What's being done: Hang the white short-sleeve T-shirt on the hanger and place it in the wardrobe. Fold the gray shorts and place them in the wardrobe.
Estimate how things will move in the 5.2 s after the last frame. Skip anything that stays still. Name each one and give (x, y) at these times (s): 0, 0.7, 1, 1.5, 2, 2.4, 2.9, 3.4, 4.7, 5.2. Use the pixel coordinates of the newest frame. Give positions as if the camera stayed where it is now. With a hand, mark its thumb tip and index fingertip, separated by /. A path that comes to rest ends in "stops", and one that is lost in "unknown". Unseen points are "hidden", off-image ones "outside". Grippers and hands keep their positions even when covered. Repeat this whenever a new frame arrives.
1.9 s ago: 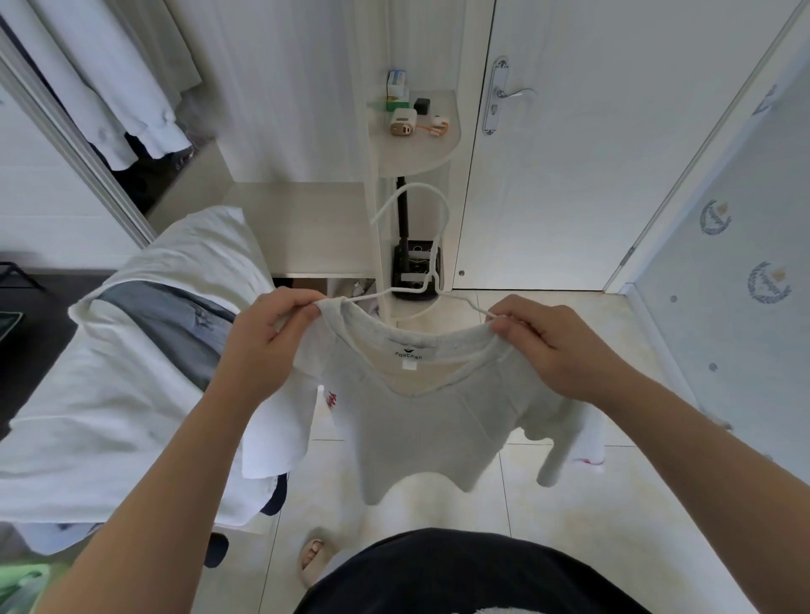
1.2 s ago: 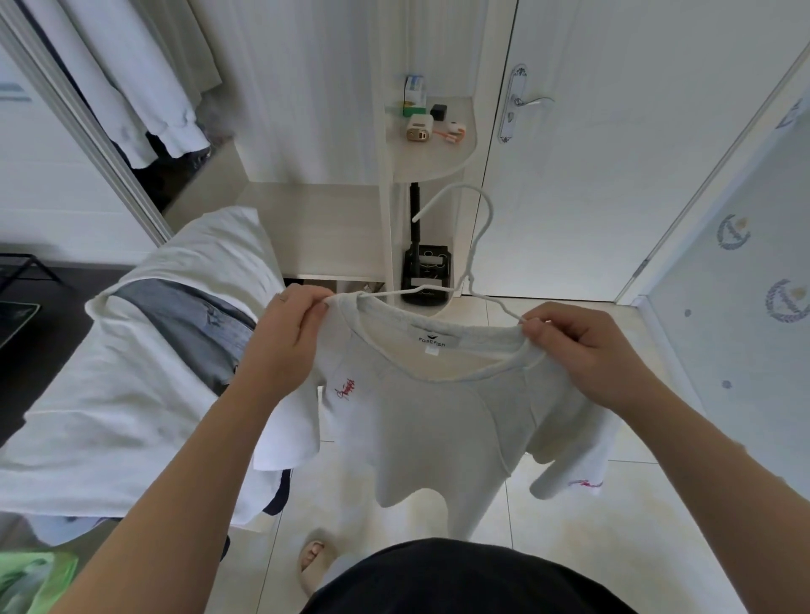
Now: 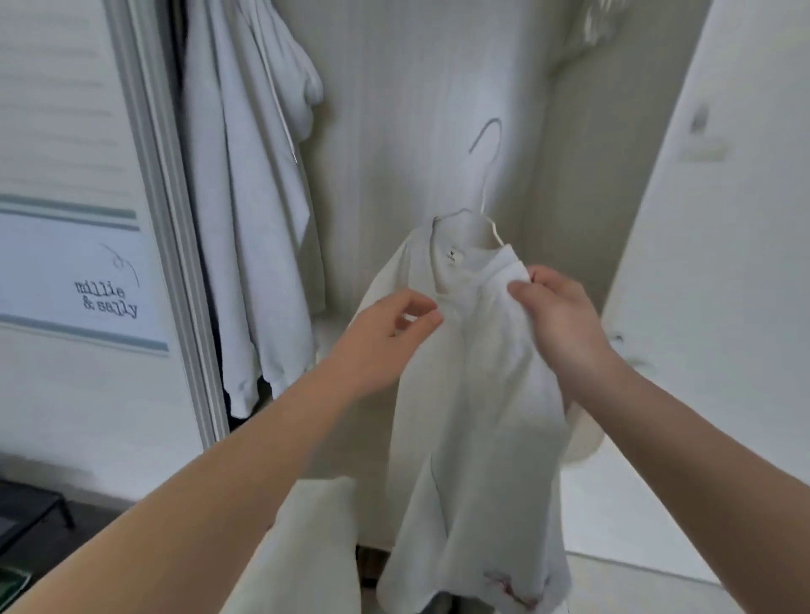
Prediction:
white short-sleeve T-shirt: (468, 418) (379, 161) (352, 100) (343, 114) (321, 118) (290, 102) (286, 106) (271, 38) hidden hidden
white wire hanger: (480, 211) outside outside outside outside outside outside hidden hidden hidden
left hand: (436, 312)/(438, 308) (376, 114)/(365, 117) (332, 47)/(325, 52) (318, 55)/(309, 58) (298, 51)/(287, 50) (264, 56)/(260, 53) (216, 48)/(212, 40) outside unknown
right hand: (513, 289)/(506, 302) outside outside outside outside/(353, 1) outside/(303, 5) outside outside unknown

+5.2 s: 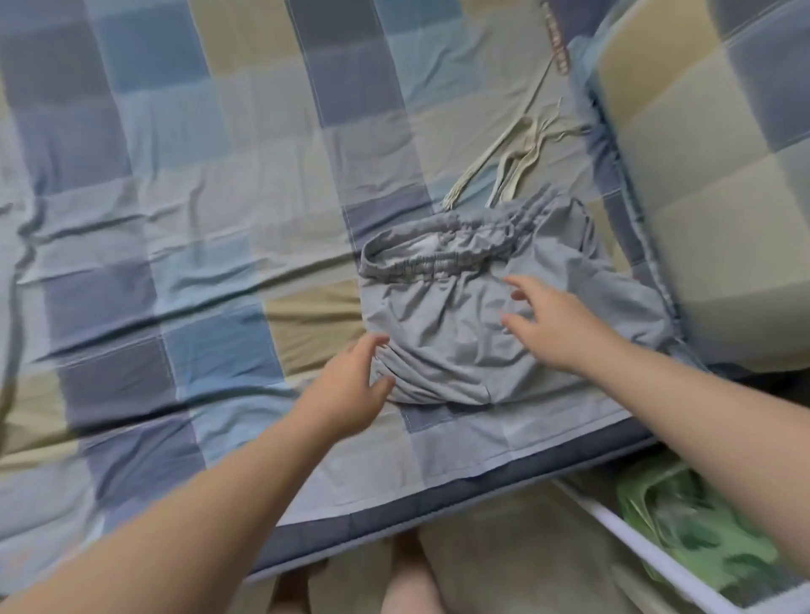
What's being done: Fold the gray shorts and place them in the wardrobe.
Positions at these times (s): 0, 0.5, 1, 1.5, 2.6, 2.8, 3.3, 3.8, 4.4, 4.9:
gray shorts: (494, 310) (486, 313) (485, 331) outside hidden hidden hidden hidden hidden hidden
left hand: (391, 376)/(386, 339) (388, 301)/(387, 299) (428, 423)/(438, 412) outside/(68, 564) unknown
right hand: (501, 314)/(501, 276) (455, 278)/(446, 266) (448, 304)/(479, 282) unknown

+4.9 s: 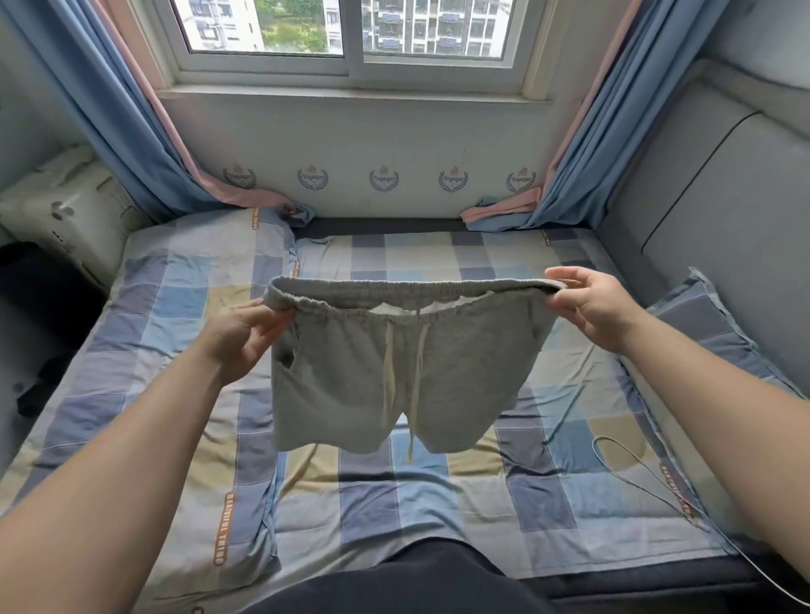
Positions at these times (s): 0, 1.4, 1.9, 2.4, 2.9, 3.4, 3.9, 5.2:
gray shorts: (405, 367) (416, 376) (419, 388) (437, 387) (466, 324) (451, 480) (446, 481) (468, 519)
left hand: (285, 314)/(287, 301) (435, 333)/(413, 300) (398, 329)/(411, 305) (382, 326)/(392, 309) (414, 331)/(417, 320) (411, 557)/(419, 550) (405, 482)/(408, 480) (432, 490)/(422, 495)
right hand: (549, 304)/(545, 278) (457, 317)/(424, 306) (471, 393)/(453, 365) (478, 329)/(476, 335) (522, 332)/(505, 318) (508, 548)/(500, 542) (482, 469)/(480, 472) (498, 501)/(497, 507)

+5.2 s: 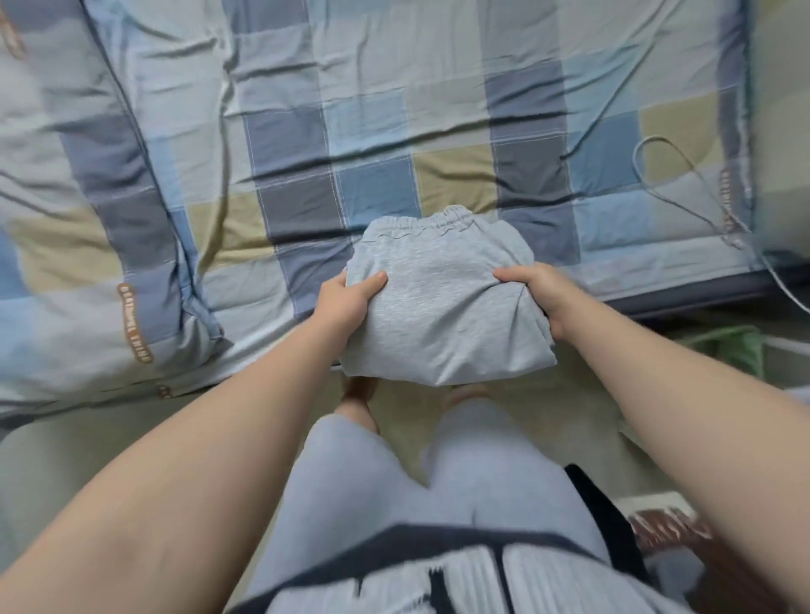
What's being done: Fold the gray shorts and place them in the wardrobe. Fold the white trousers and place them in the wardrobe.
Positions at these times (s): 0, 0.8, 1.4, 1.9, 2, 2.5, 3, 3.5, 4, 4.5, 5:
gray shorts: (443, 301) outside outside outside outside outside outside outside stops
left hand: (388, 271)/(376, 274) outside outside outside outside outside outside outside outside outside outside
right hand: (491, 276)/(487, 278) outside outside outside outside outside outside outside outside outside outside

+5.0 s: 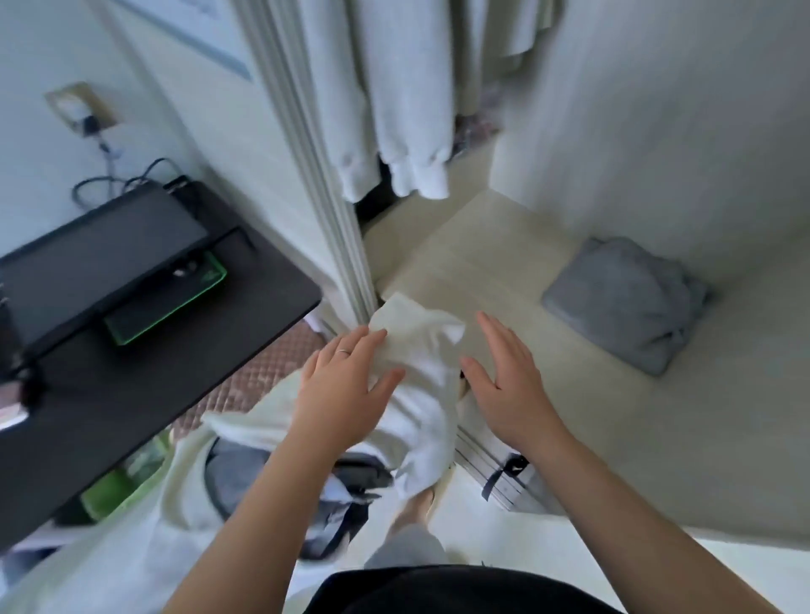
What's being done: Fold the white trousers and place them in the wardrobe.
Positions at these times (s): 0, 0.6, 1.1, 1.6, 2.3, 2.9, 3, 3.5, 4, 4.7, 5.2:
white trousers: (291, 424) (241, 486) (199, 542) outside hidden hidden hidden hidden hidden hidden hidden
left hand: (397, 364)/(381, 324) (229, 535)/(187, 481) (106, 585)/(124, 532) outside unknown
right hand: (464, 352)/(478, 311) (320, 472)/(359, 434) (352, 447)/(359, 463) outside unknown

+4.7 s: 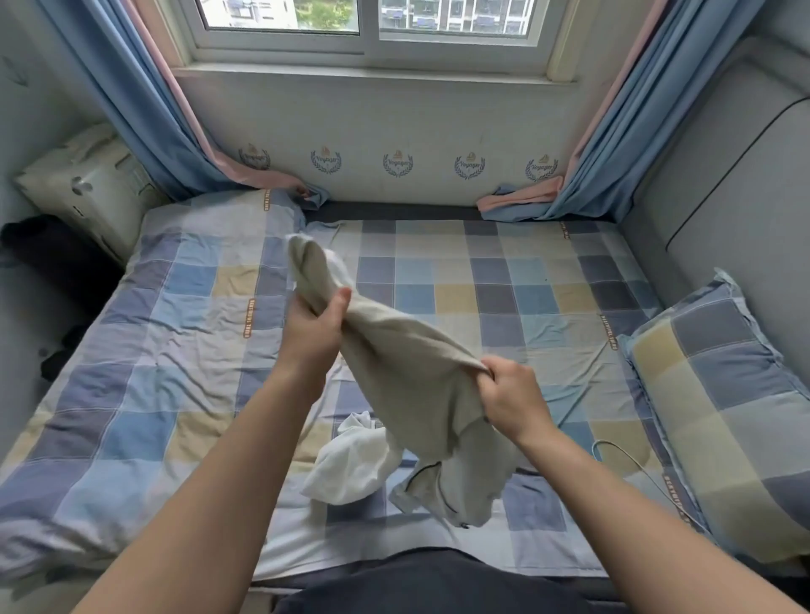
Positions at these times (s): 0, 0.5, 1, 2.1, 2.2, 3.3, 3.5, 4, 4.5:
white trousers: (411, 399) (482, 404) (406, 402) (445, 502) (441, 497) (444, 458) (443, 461) (416, 460) (409, 465)
left hand: (347, 285)/(336, 282) (481, 395)/(455, 368) (382, 345)/(387, 345) (418, 421)/(422, 426) (423, 406)/(427, 411) (391, 387)/(392, 381) (368, 369)/(374, 364) (242, 411)/(258, 398) (261, 429)/(275, 422)
right hand: (472, 364)/(486, 391) (479, 265)/(467, 282) (443, 424)/(461, 403) (444, 447)/(431, 457) (463, 437)/(450, 431) (456, 371)/(455, 369) (493, 399)/(489, 403) (560, 403)/(546, 406) (552, 409)/(530, 396)

